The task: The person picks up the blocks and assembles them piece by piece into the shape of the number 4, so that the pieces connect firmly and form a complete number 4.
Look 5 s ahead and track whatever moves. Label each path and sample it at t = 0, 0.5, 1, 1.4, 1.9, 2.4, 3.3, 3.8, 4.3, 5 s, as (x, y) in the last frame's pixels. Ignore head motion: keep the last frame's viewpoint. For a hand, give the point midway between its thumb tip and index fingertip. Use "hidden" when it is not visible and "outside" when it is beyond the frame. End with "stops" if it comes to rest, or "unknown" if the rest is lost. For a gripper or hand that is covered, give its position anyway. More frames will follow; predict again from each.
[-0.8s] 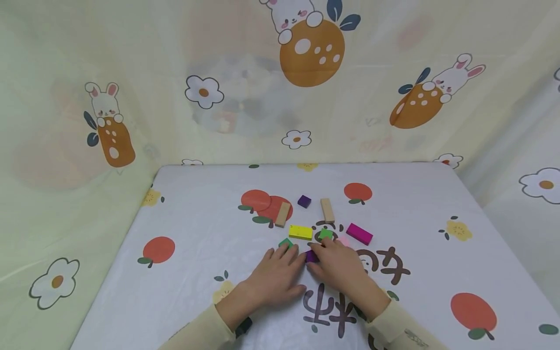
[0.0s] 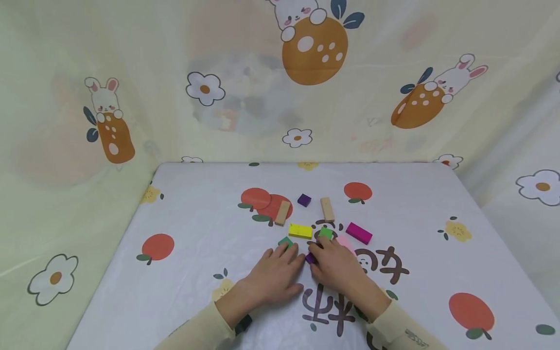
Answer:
long purple block: (311, 259) (313, 264) (316, 272) (318, 272) stops
light pink block: (345, 242) (345, 242) (345, 242) (345, 242) hidden hidden hidden (331, 251) (322, 248) (318, 248)
left hand: (313, 269) (312, 270) (312, 270) (312, 270) (321, 275) (326, 282) stops
right hand: (317, 254) (319, 261) (321, 270) (321, 269) (326, 254) (330, 232) (343, 248) (333, 248) (323, 245) (320, 245)

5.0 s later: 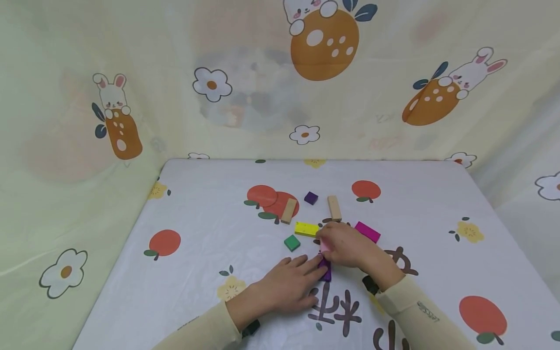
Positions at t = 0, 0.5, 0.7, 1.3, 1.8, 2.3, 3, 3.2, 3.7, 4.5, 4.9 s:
light green square block: (338, 230) (338, 230) (338, 230) (338, 230) (338, 230) (337, 225) (334, 225) (333, 225) (326, 220) (324, 222) (324, 224)
right hand: (327, 244) (326, 240) (326, 240) (327, 240) (328, 237) (335, 227) (338, 225) (337, 225) (331, 222) stops

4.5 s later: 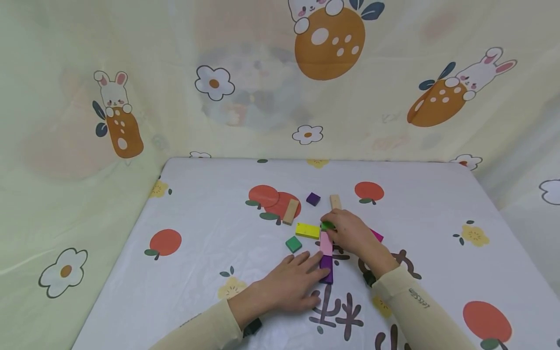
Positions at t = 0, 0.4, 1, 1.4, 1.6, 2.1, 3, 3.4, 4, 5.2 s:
magenta block: (377, 236) (377, 236) (377, 236) (377, 236) (377, 236) (377, 236) (377, 236) (377, 236) hidden (353, 229)
right hand: (331, 225) (331, 225) (331, 226) (331, 226) (331, 226) (332, 226) (332, 229) (333, 227) (350, 223) (357, 225)

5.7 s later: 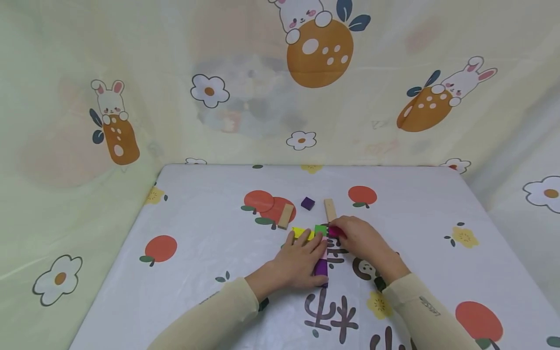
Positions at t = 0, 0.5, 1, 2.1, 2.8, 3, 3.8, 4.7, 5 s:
right hand: (342, 229) (339, 229) (338, 230) (335, 235) (326, 254) stops

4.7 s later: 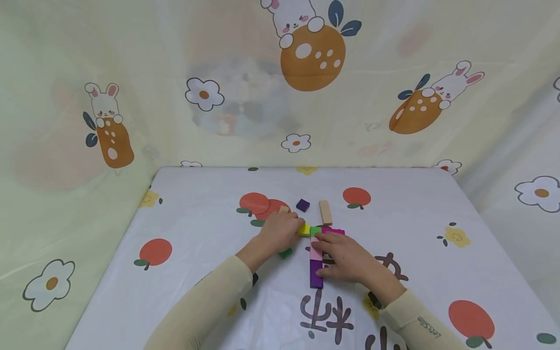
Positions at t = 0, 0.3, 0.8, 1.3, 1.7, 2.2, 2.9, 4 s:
left hand: (309, 228) (310, 230) (310, 230) (310, 230) (320, 243) (324, 248) stops

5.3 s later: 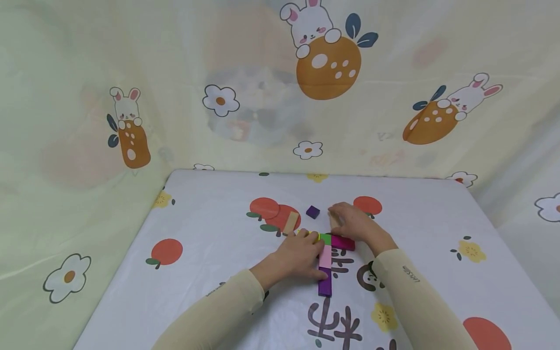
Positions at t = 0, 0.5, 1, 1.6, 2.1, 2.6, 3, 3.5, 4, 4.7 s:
dark green square block: (295, 258) (295, 258) (295, 258) (295, 258) (295, 258) (295, 258) (295, 258) (295, 257) (291, 252) (288, 239)
left hand: (332, 258) (332, 259) (332, 258) (332, 258) (332, 255) (328, 252) (313, 252) (306, 257) (302, 252) (299, 241)
right hand: (337, 218) (331, 217) (329, 220) (328, 222) (331, 225) (327, 234) (325, 249) (324, 257) stops

